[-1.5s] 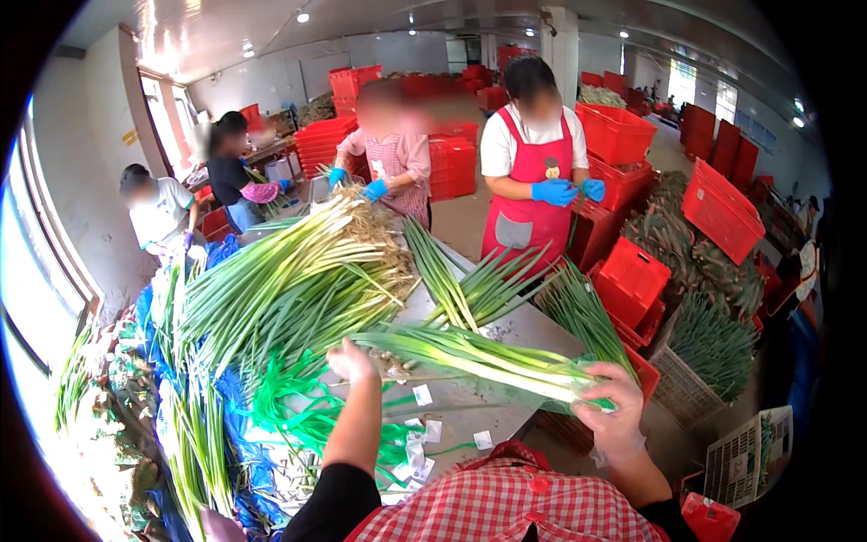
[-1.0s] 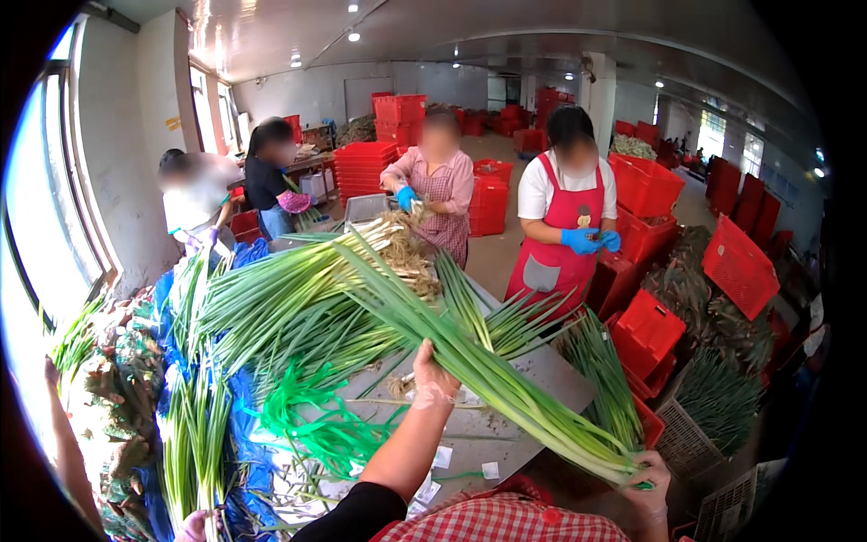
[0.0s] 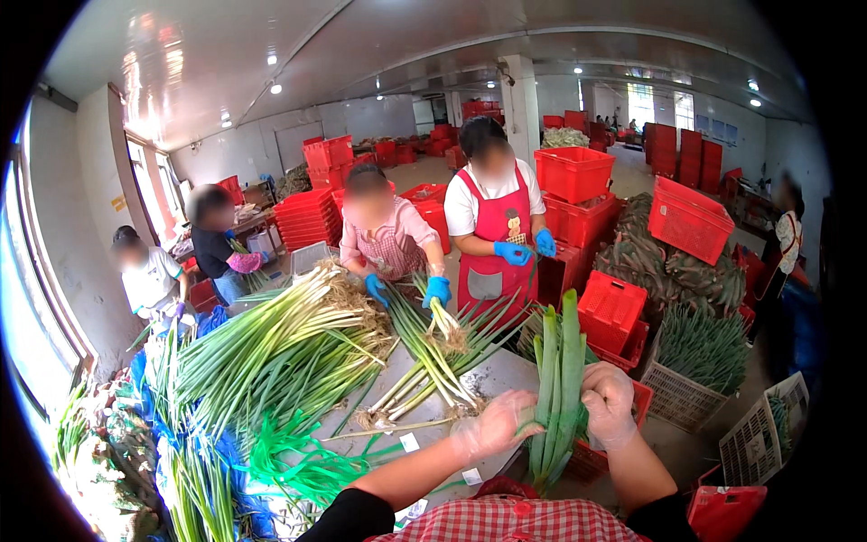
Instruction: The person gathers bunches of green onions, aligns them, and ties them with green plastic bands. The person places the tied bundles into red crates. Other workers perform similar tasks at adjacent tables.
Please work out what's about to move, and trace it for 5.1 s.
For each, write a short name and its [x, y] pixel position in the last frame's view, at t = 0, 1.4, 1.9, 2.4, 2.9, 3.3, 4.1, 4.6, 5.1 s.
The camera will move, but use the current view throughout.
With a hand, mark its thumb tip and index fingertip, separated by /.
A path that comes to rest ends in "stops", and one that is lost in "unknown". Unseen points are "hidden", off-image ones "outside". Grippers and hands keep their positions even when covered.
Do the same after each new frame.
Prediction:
bunch of green onions: [558, 393] [561, 424] [573, 416] [539, 432] [563, 451] [584, 427] [609, 331] [612, 336] hidden
left hand: [541, 431]/[545, 409] [510, 447]/[510, 438] [530, 446]/[530, 437] [540, 434]/[542, 428] [494, 456]/[512, 439] [536, 397]/[546, 389] [633, 320]/[625, 307] [540, 338]/[519, 331] [347, 484]/[346, 486]
right hand: [577, 395]/[593, 397] [591, 424]/[609, 419] [632, 351]/[624, 365] [542, 447]/[556, 425] [562, 477]/[596, 471] [610, 440]/[634, 433] [676, 302]/[681, 294] [685, 362]/[684, 366] [516, 433]/[517, 432]

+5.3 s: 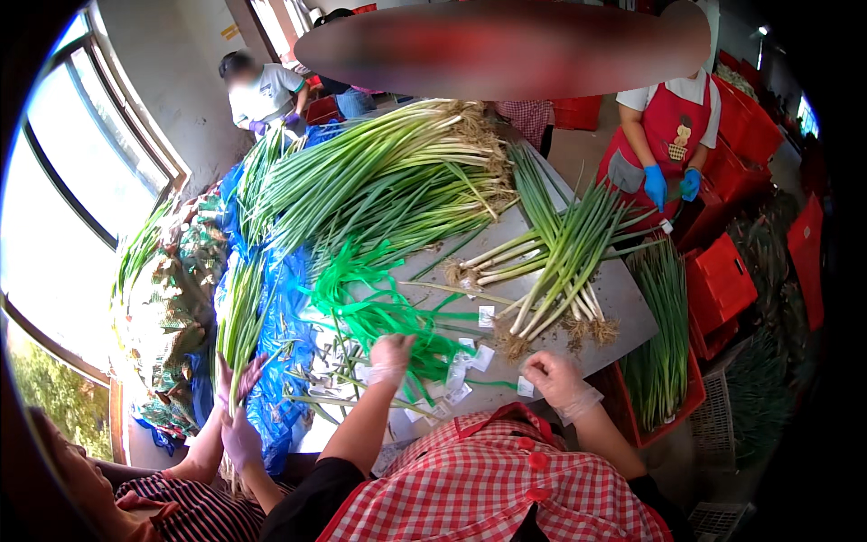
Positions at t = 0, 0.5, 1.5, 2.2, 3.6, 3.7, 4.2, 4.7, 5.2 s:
green mesh sleeve with white tag: [488, 383] [444, 316] [581, 401] [524, 353] [542, 344] [541, 340] [544, 334] [601, 342] [572, 341]
left hand: [413, 337]/[404, 341] [528, 349]/[527, 339] [368, 278]/[373, 288] [501, 257]/[518, 275] [500, 261]/[503, 268] [493, 254]/[494, 260] [465, 259]/[464, 266] [517, 295]/[512, 245] [553, 287]/[550, 281]
right hand: [530, 371]/[532, 369] [511, 331]/[505, 325] [646, 393]/[644, 396] [584, 456]/[580, 447] [619, 315]/[616, 325] [619, 323]/[616, 330] [639, 327]/[638, 324] [627, 314]/[622, 318] [645, 327]/[634, 310]

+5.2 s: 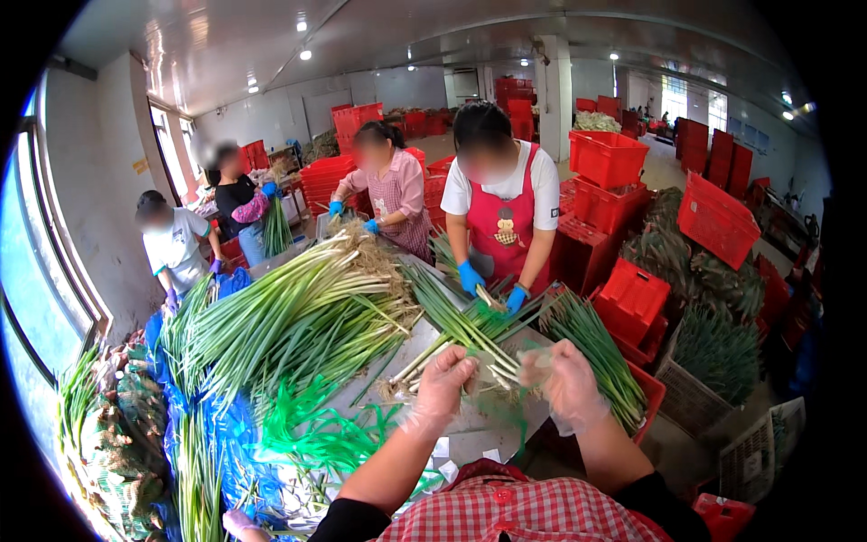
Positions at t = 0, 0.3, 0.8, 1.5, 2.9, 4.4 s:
green mesh sleeve with white tag: [504, 393] [498, 393] [499, 402] [514, 402] [529, 406] [521, 402]
left hand: [474, 362]/[469, 359] [487, 380]/[479, 375] [453, 368]/[442, 361] [498, 400]/[501, 386] [497, 440]/[497, 444] [483, 399]/[489, 387]
right hand: [555, 357]/[541, 351] [511, 386]/[508, 344] [538, 357]/[532, 360] [517, 409]/[536, 398] [555, 354]/[547, 361] [559, 443]/[513, 371]

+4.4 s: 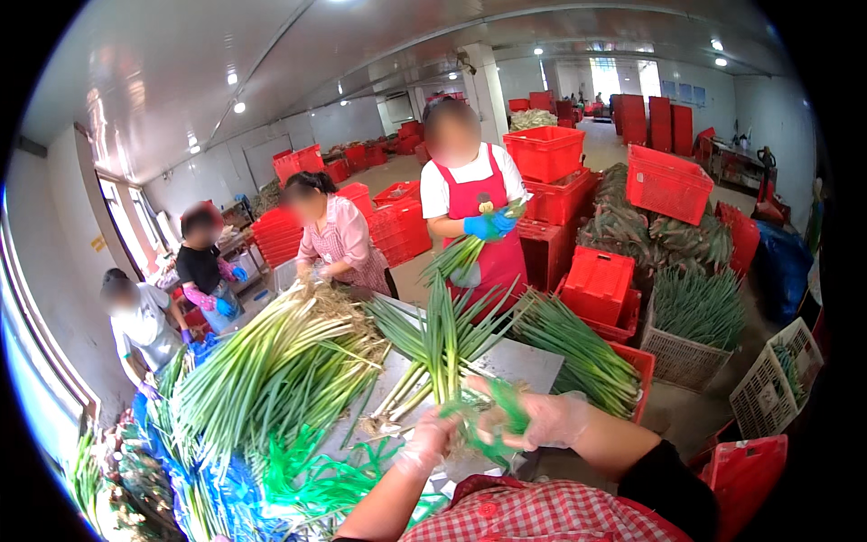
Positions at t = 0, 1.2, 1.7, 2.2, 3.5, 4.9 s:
green mesh sleeve with white tag: [490, 413] [474, 421] [472, 435] [492, 432] [499, 424] [527, 433]
left hand: [456, 418]/[460, 406] [440, 426]/[447, 427] [416, 419]/[428, 415] [460, 440]/[468, 437] [505, 463]/[502, 427] [441, 406]/[424, 404]
right hand: [530, 446]/[471, 387] [484, 401]/[478, 392] [512, 436]/[475, 430] [523, 438]/[471, 388] [484, 423]/[480, 413] [485, 425]/[489, 408]

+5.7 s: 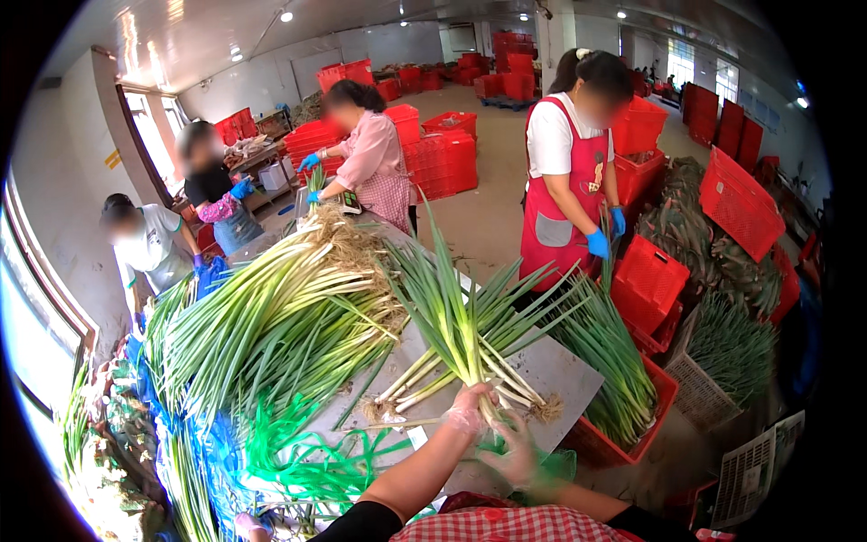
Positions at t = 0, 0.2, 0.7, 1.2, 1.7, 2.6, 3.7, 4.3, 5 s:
bunch of green onions: [462, 350] [465, 363] [485, 383] [495, 376] [467, 367] [475, 387] [487, 500] [441, 422] [600, 490]
green mesh sleeve with white tag: [542, 467] [550, 478] [573, 503] [595, 507] [583, 485] [554, 443] outside [586, 511] [594, 503]
left hand: [488, 385]/[485, 383] [499, 397]/[506, 400] [520, 415]/[533, 410] [527, 394]/[528, 395] [516, 396]/[517, 398] [519, 426]/[523, 426] [420, 459]/[492, 438] [422, 432]/[437, 392] [580, 474]/[588, 437]
right hand: [483, 451]/[494, 420] [503, 456]/[514, 436] [524, 466]/[534, 451] [554, 473]/[563, 448] [544, 447]/[537, 432] [523, 430]/[519, 416] outside [616, 539]/[620, 520] [648, 481]/[641, 485]

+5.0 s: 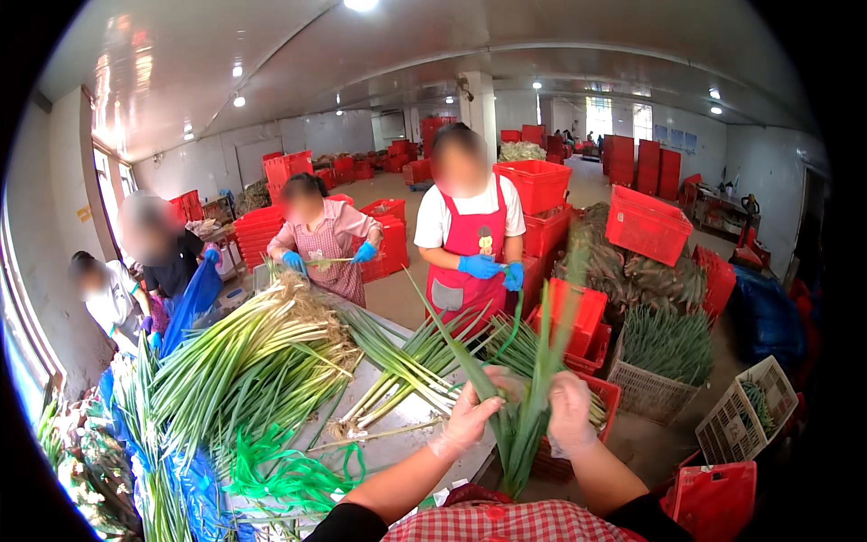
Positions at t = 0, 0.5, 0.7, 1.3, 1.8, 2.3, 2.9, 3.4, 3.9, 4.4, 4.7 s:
bunch of green onions: [520, 406] [522, 406] [513, 387] [491, 365] [398, 364] [389, 407] [453, 372] [520, 361] [553, 357] hidden hidden
green mesh sleeve with white tag: [522, 420] [522, 432] [515, 420] [501, 398] [435, 391] [419, 413] [478, 379] [541, 376] hidden hidden hidden
left hand: [502, 402]/[500, 378] [488, 428]/[496, 402] [468, 400]/[473, 391] [447, 410]/[431, 338] [429, 384]/[412, 351] [268, 376]/[267, 358] [331, 354]/[340, 351] [506, 341]/[504, 342] [551, 373]/[535, 380] [351, 471]/[348, 472] [307, 496]/[300, 497]
right hand: [551, 384]/[549, 391] [549, 365]/[545, 377] [550, 354]/[546, 366] [501, 318]/[514, 324] [427, 260]/[411, 243] [519, 436]/[506, 409] [577, 380]/[561, 374] [625, 431]/[624, 427] [625, 418]/[628, 416] [505, 417]/[502, 411] [446, 464]/[443, 460]

